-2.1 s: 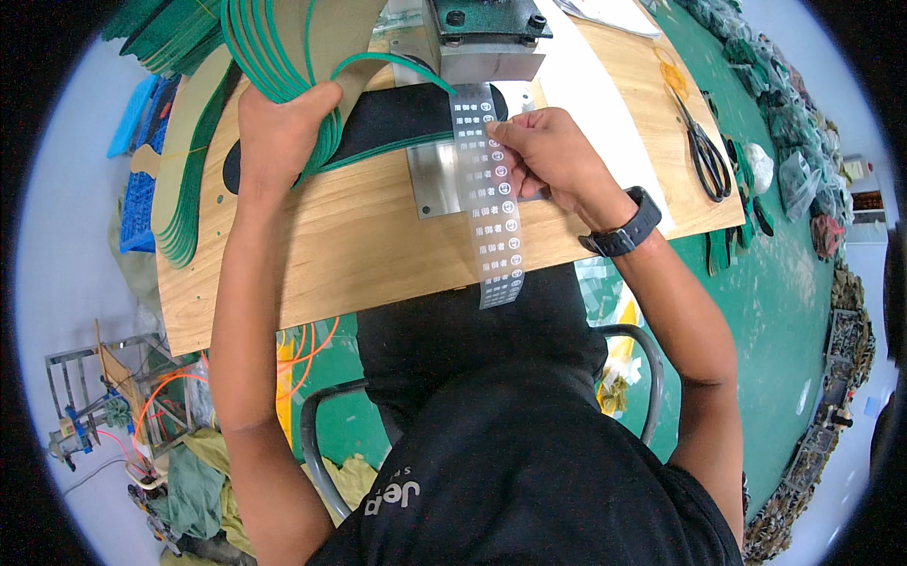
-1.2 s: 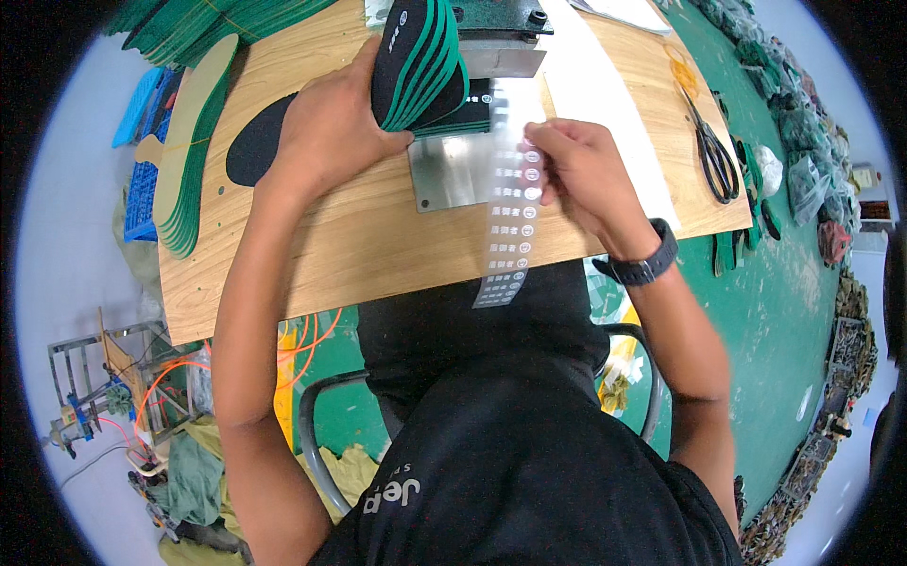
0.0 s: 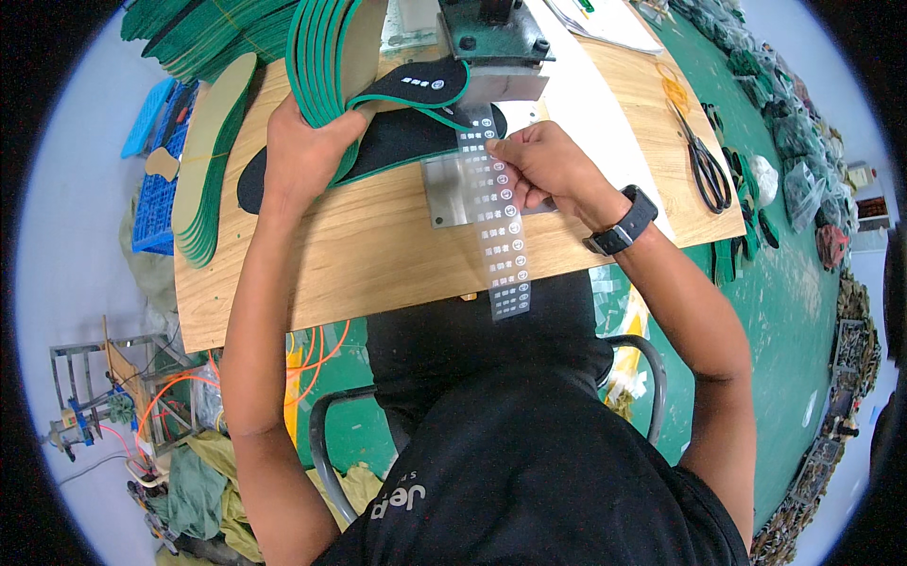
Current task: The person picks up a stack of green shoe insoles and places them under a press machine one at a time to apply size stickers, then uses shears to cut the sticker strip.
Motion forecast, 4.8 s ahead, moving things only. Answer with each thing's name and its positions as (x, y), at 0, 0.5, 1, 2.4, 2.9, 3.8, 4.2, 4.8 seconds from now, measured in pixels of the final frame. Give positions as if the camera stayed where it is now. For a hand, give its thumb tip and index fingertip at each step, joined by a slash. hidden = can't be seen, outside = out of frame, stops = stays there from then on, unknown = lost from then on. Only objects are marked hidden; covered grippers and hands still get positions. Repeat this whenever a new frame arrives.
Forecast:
stack of green and black insoles: (354, 130) (374, 128) (394, 128) (343, 139) (348, 140) (354, 135) (368, 128) (366, 150)
translucent sticker strip: (497, 215) (498, 216) (524, 227) (499, 212) (503, 211) (496, 217) (492, 226) (590, 203)
left hand: (360, 113)/(349, 101) (385, 136)/(354, 93) (397, 161)/(383, 68) (351, 124)/(329, 105) (356, 123)/(337, 103) (363, 131)/(346, 103) (371, 134)/(358, 97) (380, 184)/(359, 104)
right hand: (490, 141)/(497, 172) (502, 148)/(506, 176) (550, 139)/(546, 162) (487, 145)/(499, 173) (491, 143)/(500, 171) (497, 153)/(510, 186) (497, 154)/(508, 184) (569, 125)/(572, 134)

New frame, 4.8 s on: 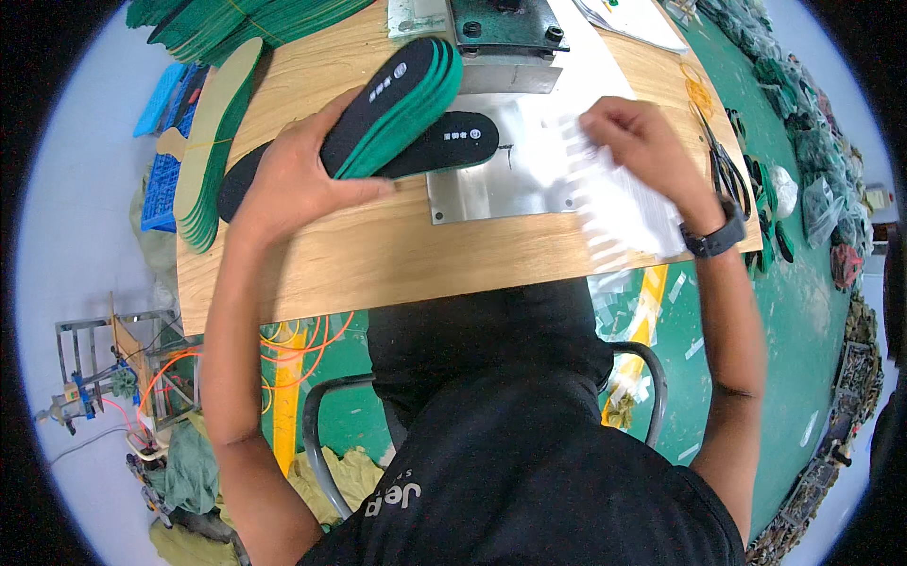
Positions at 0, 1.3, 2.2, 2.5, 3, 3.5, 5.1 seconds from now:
stack of green and black insoles: (366, 141) (418, 258) (678, 90) stops
stack of green and black insoles: (215, 141) (215, 141) (215, 139) (243, 191) (354, 255) (255, 294) (389, 203)
translucent sticker strip: (601, 205) hidden (683, 214) (683, 214) (683, 214) (683, 214) hidden
yellow rubber band: (213, 141) hidden (219, 144) (292, 250) (386, 387) hidden (292, 201)
left hand: (378, 178)/(360, 94) (227, 255)/(179, 169) (214, 116)/(207, 120) (212, 212)/(249, 171) (331, 291)/(327, 246) (198, 343)/(261, 260) (363, 346)/(280, 269)
right hand: (582, 123)/(585, 133) (463, 312)/(471, 254) (520, 211)/(510, 161) (350, 267)/(310, 238) (454, 442)/(471, 426) (407, 359)/(362, 265) (302, 263)/(294, 247)

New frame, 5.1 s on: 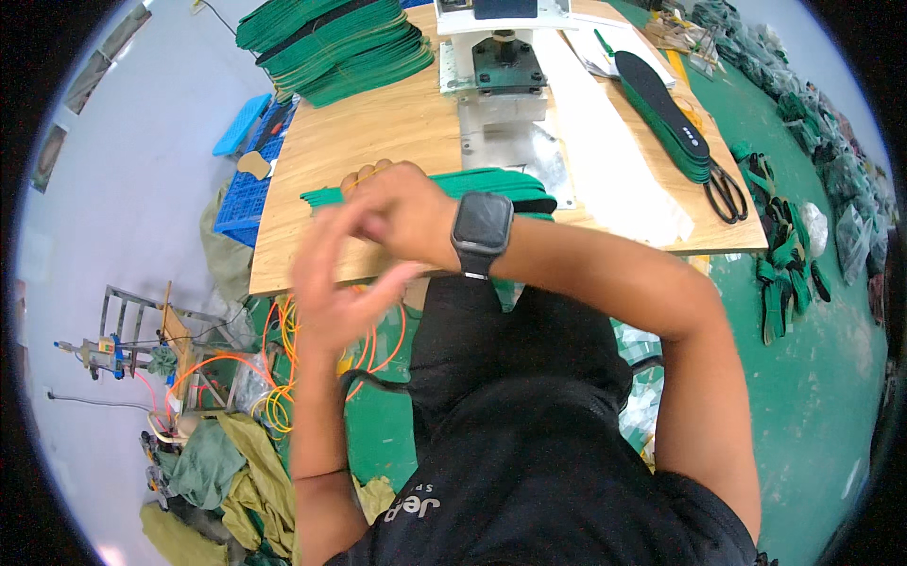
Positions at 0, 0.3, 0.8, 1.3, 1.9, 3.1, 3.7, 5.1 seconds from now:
stack of green and black insoles: (432, 198) (429, 222) (433, 212) (436, 214) (438, 210) (456, 208) (453, 213) (441, 157)
yellow rubber band: (368, 175) (427, 179) (462, 168) (543, 170) (545, 176) (580, 189) (586, 196) (627, 129)
left hand: (399, 266)/(358, 195) (359, 251)/(339, 203) (372, 249)/(347, 180) (377, 245)/(353, 193) (372, 248)/(349, 203) (360, 227)/(351, 190) (381, 268)/(356, 180) (338, 186)/(318, 144)
right hand: (366, 227)/(363, 215) (428, 242)/(420, 190) (450, 229)/(448, 175) (506, 235)/(500, 175) (505, 234)/(505, 172) (540, 219)/(550, 167) (542, 239)/(548, 175) (577, 151)/(590, 131)

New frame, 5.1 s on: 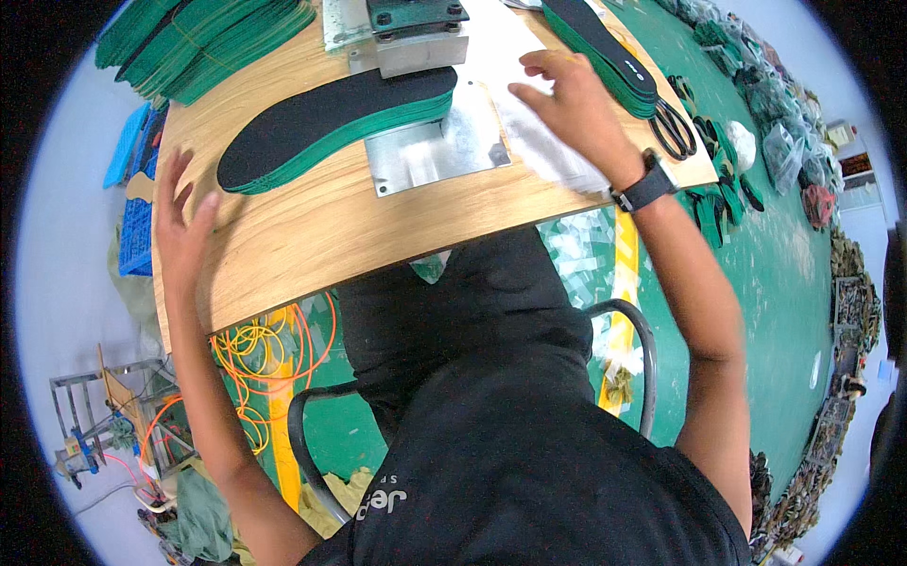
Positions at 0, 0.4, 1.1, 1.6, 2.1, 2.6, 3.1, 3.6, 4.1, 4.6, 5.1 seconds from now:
translucent sticker strip: hidden (567, 134) (460, 202) (478, 186) (493, 220) (492, 240) (534, 237) (491, 248) (435, 171) (435, 161) (441, 165)
black shears: (669, 125) (669, 125) (661, 123) (635, 226) (571, 255) (560, 266) (684, 146) (664, 134) stops
yellow rubber band: (570, 62) hidden hidden hidden (597, 243) (592, 261) (573, 245) (548, 224) hidden hidden hidden
left hand: (219, 193)/(187, 147) (397, 170)/(408, 162) (449, 156)/(456, 159) (468, 166)/(474, 168) (485, 195)/(482, 194) (492, 210)/(488, 208) (527, 255)/(527, 248) (468, 227)/(476, 222) (358, 115)/(335, 66) (360, 134)/(346, 78) (362, 134)/(351, 78)
right hand: (508, 90)/(521, 66) (533, 83)/(544, 79) (656, 124)/(675, 123) (650, 268)/(623, 197) (606, 322)/(550, 237) (578, 323)/(551, 264) (680, 147)/(691, 146) (509, 266)/(508, 229) (439, 138)/(436, 161) (435, 102)/(431, 125) (434, 97)/(430, 120)

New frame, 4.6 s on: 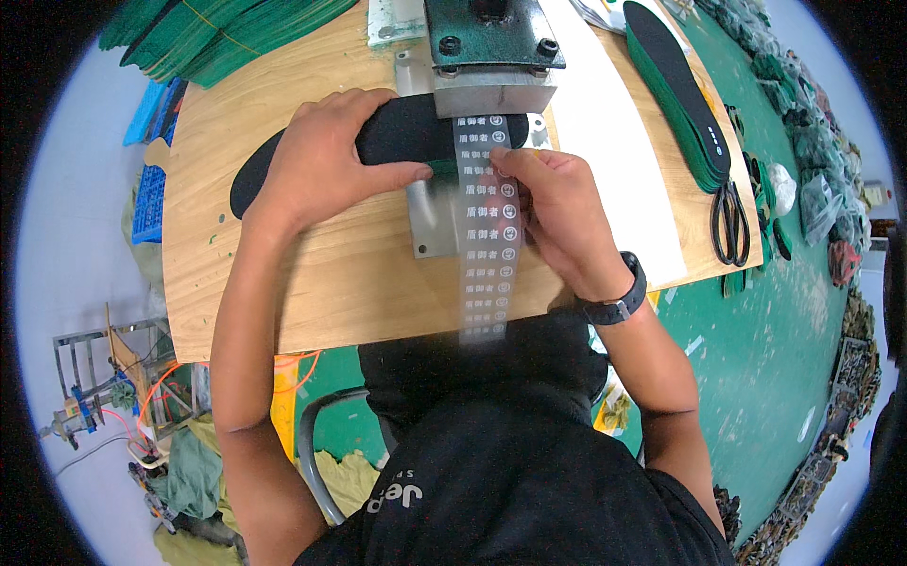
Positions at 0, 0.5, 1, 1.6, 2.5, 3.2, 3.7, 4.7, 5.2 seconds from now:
stack of green and black insoles: (376, 141) (376, 145) (373, 148) (369, 148) (372, 146) (366, 153) (367, 159) (365, 147) (362, 154)
translucent sticker strip: (488, 226) (494, 232) (480, 232) (491, 220) (494, 223) (492, 217) (488, 225) (500, 213) (485, 214)
left hand: (403, 171)/(391, 96) (406, 173)/(397, 97) (389, 148)/(383, 113) (339, 134)/(335, 138) (402, 167)/(382, 108) (336, 119)/(342, 114) (353, 123)/(348, 118) (329, 119)/(332, 117) (327, 118)/(330, 117)
right hand: (498, 152)/(489, 179) (498, 145)/(489, 174) (492, 193)/(487, 212) (506, 158)/(495, 183) (516, 174)/(502, 198) (508, 163)/(501, 193) (500, 162)/(496, 199) (531, 176)/(518, 202) (497, 168)/(501, 203)

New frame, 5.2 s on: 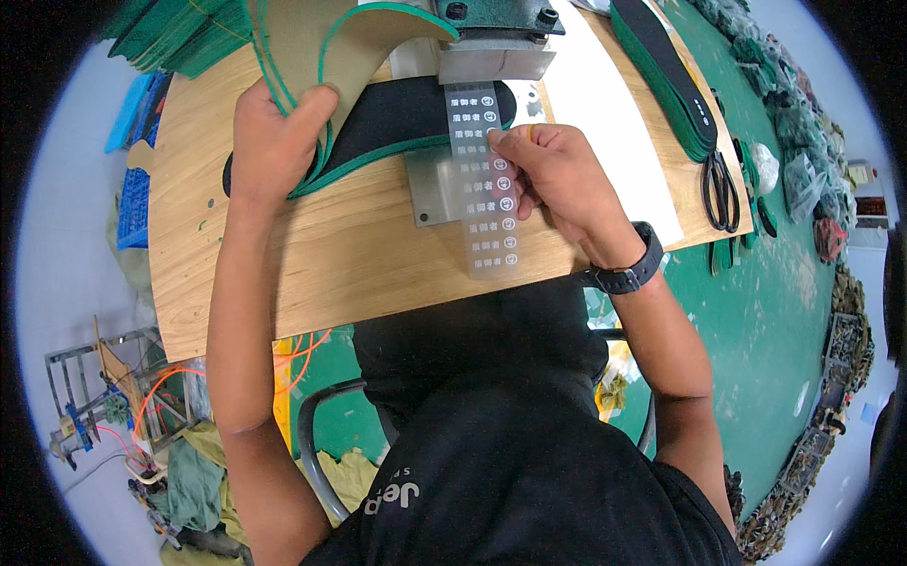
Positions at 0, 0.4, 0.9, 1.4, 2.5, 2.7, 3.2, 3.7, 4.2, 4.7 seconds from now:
translucent sticker strip: (485, 181) (479, 188) (524, 179) (479, 166) (503, 164) (480, 157) (478, 169) (481, 167) (485, 152) (478, 149)
left hand: (324, 90)/(325, 91) (391, 129)/(372, 87) (375, 111)/(358, 102) (325, 87)/(324, 96) (339, 90)/(335, 89) (318, 87)/(319, 91) (329, 101)/(328, 96) (395, 145)/(380, 53) (337, 99)/(335, 82) (324, 99)/(321, 89)
right hand: (495, 135)/(500, 171) (492, 128)/(499, 169) (562, 134)/(547, 157) (495, 135)/(502, 171) (522, 134)/(521, 167) (490, 134)/(499, 170) (490, 140)/(498, 177) (497, 128)/(498, 171) (504, 143)/(514, 178) (492, 137)/(499, 173)

